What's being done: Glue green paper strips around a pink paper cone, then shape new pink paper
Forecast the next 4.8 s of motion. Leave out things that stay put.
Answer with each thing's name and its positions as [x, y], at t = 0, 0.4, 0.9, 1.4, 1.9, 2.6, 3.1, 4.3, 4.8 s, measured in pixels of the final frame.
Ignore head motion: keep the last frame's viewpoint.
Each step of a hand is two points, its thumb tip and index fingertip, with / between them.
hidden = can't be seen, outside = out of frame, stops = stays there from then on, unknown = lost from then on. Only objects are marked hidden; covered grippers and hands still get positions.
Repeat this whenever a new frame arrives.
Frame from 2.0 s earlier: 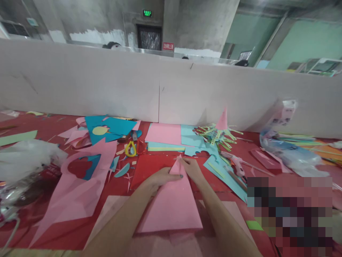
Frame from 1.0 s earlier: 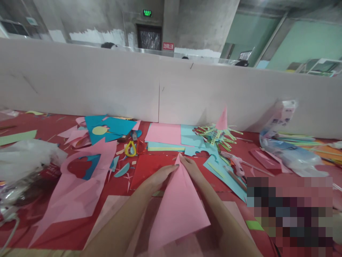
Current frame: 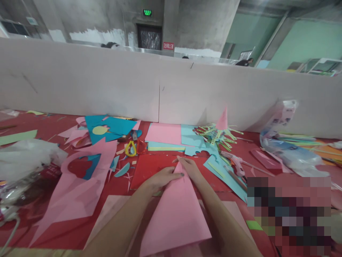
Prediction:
folded pink paper cone: [177, 214] [177, 214] [175, 208] [175, 203] [174, 202] [174, 205] [173, 205] [174, 206] [172, 191]
left hand: [184, 175]/[185, 174] [185, 179]/[187, 175] [185, 181]/[186, 176] [182, 176]/[182, 170] [181, 169]/[181, 167] [181, 174]/[182, 172] [182, 175]/[183, 172] [180, 168]/[181, 169] [176, 164]/[175, 162]

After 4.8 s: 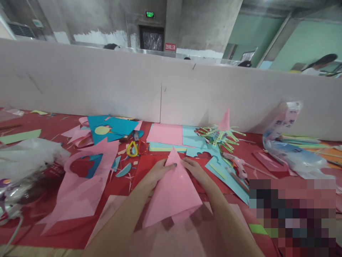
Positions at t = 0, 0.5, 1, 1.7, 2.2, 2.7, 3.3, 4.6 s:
folded pink paper cone: [174, 193] [175, 194] [176, 189] [176, 190] [173, 205] [171, 208] [171, 206] [177, 189]
left hand: [178, 165]/[177, 163] [177, 167]/[177, 164] [173, 169]/[172, 166] [173, 167]/[173, 167] [169, 157]/[173, 159] [171, 159]/[173, 160] [173, 159]/[173, 162] [174, 165]/[174, 165]
right hand: [180, 161]/[178, 164] [181, 169]/[178, 167] [182, 167]/[180, 164] [182, 167]/[178, 168] [175, 178]/[171, 178] [174, 173]/[170, 177] [173, 171]/[176, 177] [183, 165]/[184, 171]

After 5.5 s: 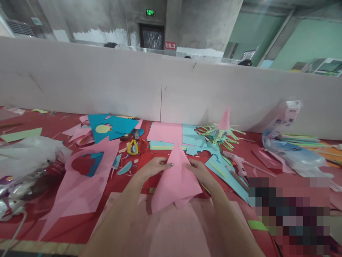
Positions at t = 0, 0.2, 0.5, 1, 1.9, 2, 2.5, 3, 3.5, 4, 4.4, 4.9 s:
folded pink paper cone: [176, 181] [176, 180] [177, 181] [176, 179] [177, 178] [177, 178] [176, 178] [177, 175] [177, 171] [177, 170] stops
left hand: [173, 164]/[170, 167] [172, 165]/[167, 167] [173, 166]/[169, 167] [171, 165]/[166, 166] [171, 165]/[168, 166] [171, 165]/[168, 166] [169, 166]/[170, 165] [168, 167]/[169, 166] [167, 167]/[168, 167] [163, 168]/[167, 164] stops
right hand: [184, 164]/[183, 167] [185, 163]/[182, 165] [186, 164]/[181, 163] [186, 166]/[181, 167] [188, 166]/[181, 164] [187, 166]/[181, 164] [187, 169]/[182, 167] [188, 167]/[183, 165] [189, 167]/[183, 162] [189, 168]/[183, 163] [190, 169]/[184, 162] [191, 168]/[184, 160]

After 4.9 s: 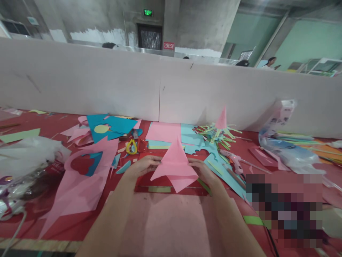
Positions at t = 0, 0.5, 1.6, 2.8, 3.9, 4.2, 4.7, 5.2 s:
left hand: [162, 165]/[165, 161] [161, 165]/[165, 161] [161, 166]/[164, 161] [161, 159]/[165, 160] [160, 160]/[164, 160] [160, 159]/[167, 157] [159, 161]/[165, 161] [161, 158]/[164, 148]
right hand: [189, 166]/[182, 159] [189, 166]/[183, 159] [189, 166]/[183, 162] [191, 164]/[187, 163] stops

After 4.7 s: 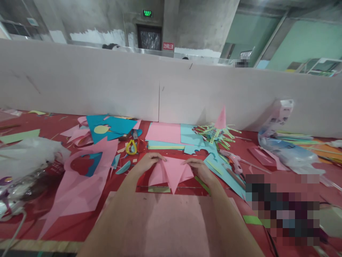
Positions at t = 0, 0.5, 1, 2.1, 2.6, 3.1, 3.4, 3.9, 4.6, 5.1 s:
folded pink paper cone: [173, 172] [172, 172] [172, 172] [173, 173] [174, 165] [175, 163] [175, 164] [175, 162] [174, 170] [172, 167]
left hand: [158, 161]/[165, 161] [160, 158]/[163, 148] [160, 160]/[166, 159] [161, 161]/[167, 158] [162, 160]/[166, 157] [162, 159]/[164, 161] [162, 160]/[164, 162] [162, 160]/[164, 160] [160, 158]/[165, 159] [166, 158]/[165, 153]
right hand: [189, 165]/[184, 162] [190, 166]/[186, 165] [190, 166]/[185, 165] [189, 167]/[185, 164] [188, 164]/[183, 156] [189, 163]/[184, 157] [189, 163]/[184, 157] [189, 162]/[185, 157] [190, 162]/[186, 161] [193, 154]/[184, 154]

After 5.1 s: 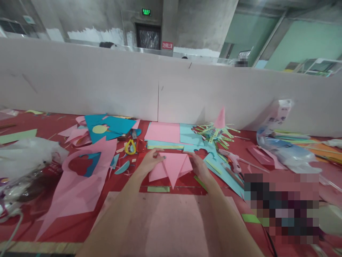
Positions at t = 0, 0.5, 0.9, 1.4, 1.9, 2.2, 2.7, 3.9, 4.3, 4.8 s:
right hand: [192, 154]/[184, 153] [185, 160]/[186, 165] [189, 156]/[187, 161] [208, 151]/[207, 159] [208, 151]/[206, 151] [206, 154]/[204, 152] [200, 152]/[203, 151] [201, 153]/[202, 153] [203, 151]/[202, 151] [201, 155]/[203, 149]

